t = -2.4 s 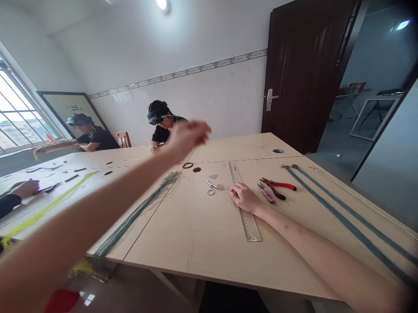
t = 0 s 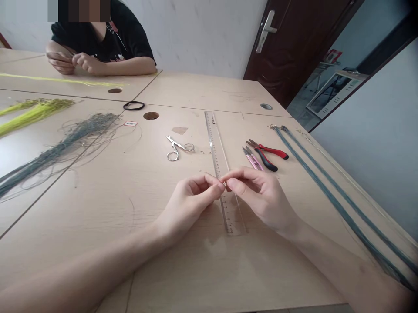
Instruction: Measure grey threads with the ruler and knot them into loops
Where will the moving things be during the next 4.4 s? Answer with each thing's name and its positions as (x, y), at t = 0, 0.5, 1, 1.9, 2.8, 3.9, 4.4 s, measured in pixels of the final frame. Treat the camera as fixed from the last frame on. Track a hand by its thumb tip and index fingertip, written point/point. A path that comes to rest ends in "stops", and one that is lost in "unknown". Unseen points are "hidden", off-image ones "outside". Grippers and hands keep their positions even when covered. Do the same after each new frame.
left hand: (225, 183)/(220, 196) (224, 185)/(220, 195) (224, 187)/(216, 198) (223, 187)/(219, 196) (224, 191)/(220, 201) (226, 188)/(220, 196) (226, 194)/(220, 203)
right hand: (229, 179)/(219, 185) (225, 182)/(218, 181) (225, 184)/(221, 189) (229, 186)/(227, 187) (228, 184)/(225, 190) (228, 183)/(227, 190) (226, 184)/(228, 195)

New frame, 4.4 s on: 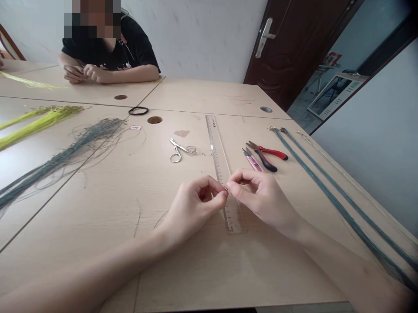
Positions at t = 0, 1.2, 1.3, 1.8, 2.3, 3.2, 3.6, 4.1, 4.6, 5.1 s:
left hand: (226, 192)/(221, 202) (223, 187)/(220, 195) (220, 184)/(218, 194) (225, 186)/(222, 196) (226, 187)/(223, 198) (225, 179)/(227, 193) (228, 185)/(223, 201) (229, 189)/(225, 200) (230, 189)/(229, 201) (226, 192)/(226, 203)
right hand: (226, 183)/(229, 194) (228, 186)/(234, 198) (228, 186)/(234, 197) (227, 188)/(233, 197) (230, 189)/(235, 197) (236, 178)/(232, 187) (233, 178)/(232, 192) (231, 178)/(231, 183) (232, 184)/(230, 191) (231, 186)/(233, 195)

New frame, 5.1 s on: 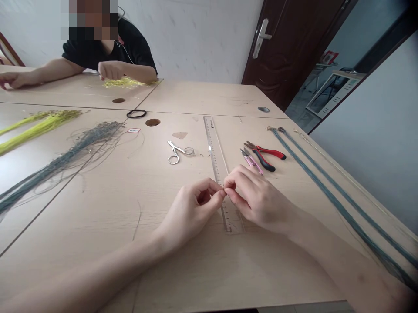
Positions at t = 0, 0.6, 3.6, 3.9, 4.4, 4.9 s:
clear plastic ruler: (219, 168) (219, 168) outside (281, 196) (301, 219) (279, 190)
grey thread with gold clasp: (224, 190) (224, 183) hidden (204, 173) (212, 192) (216, 193)
left hand: (223, 193)/(224, 204) (219, 183)/(218, 194) (208, 177)/(211, 184) (204, 173)/(207, 182) (211, 185)/(211, 201) (219, 194)/(220, 207)
right hand: (229, 187)/(230, 196) (231, 181)/(227, 186) (304, 278)/(307, 238) (258, 185)/(254, 185) (231, 210)/(231, 220) (250, 195)/(247, 194)

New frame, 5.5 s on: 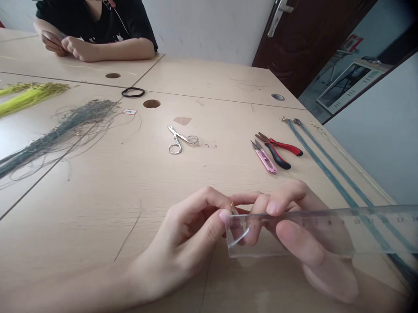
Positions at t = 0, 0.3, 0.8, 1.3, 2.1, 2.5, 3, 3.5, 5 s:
clear plastic ruler: hidden hidden hidden hidden hidden hidden hidden (246, 174) (232, 179)
grey thread with gold clasp: (233, 209) (231, 209) (233, 210) (233, 211) (233, 212) (232, 212) (233, 211) (223, 196) (241, 225)
left hand: (234, 214)/(241, 231) (233, 216)/(236, 235) (233, 216)/(235, 237) (237, 219)/(242, 236) (234, 218)/(240, 237) (232, 218)/(246, 236) (233, 217)/(235, 234) (222, 196)/(223, 218) (231, 222)/(231, 236)
right hand: (283, 224)/(282, 223) (281, 217)/(285, 216) (281, 215)/(284, 216) (281, 216)/(283, 218) (282, 217)/(285, 216) (283, 217)/(284, 218) (287, 210)/(282, 216) (234, 202)/(248, 220) (250, 216)/(253, 243)

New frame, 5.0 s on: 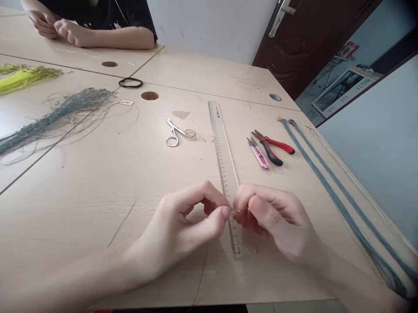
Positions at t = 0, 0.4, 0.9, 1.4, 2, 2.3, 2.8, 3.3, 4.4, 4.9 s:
grey thread with gold clasp: (233, 210) (235, 211) (234, 215) (234, 214) (238, 219) (237, 222) (240, 223) (237, 221) (236, 218) (236, 217)
left hand: (224, 208)/(224, 221) (227, 210)/(226, 221) (227, 214)/(229, 226) (227, 216)/(228, 227) (231, 221)/(226, 232) (227, 228)/(228, 234) (227, 226)/(230, 232) (226, 225)/(228, 231) (228, 221)/(228, 233) (227, 219)/(225, 230)
right hand: (242, 202)/(243, 227) (238, 213)/(245, 226) (239, 219)/(243, 226) (237, 208)/(246, 226) (237, 217)/(249, 230) (240, 222)/(247, 234) (241, 212)/(251, 237) (236, 216)/(245, 227) (240, 206)/(234, 207) (242, 223)/(238, 230)

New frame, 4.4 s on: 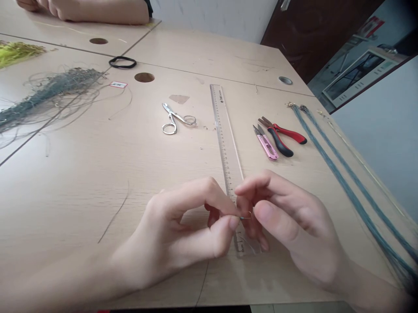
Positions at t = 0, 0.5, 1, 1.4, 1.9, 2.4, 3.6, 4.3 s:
right hand: (247, 203)/(240, 204) (250, 222)/(246, 232) (247, 208)/(257, 236) (243, 222)/(257, 237) (246, 224)/(255, 235) (245, 223)/(254, 234) (245, 225)/(254, 236) (245, 223)/(252, 234)

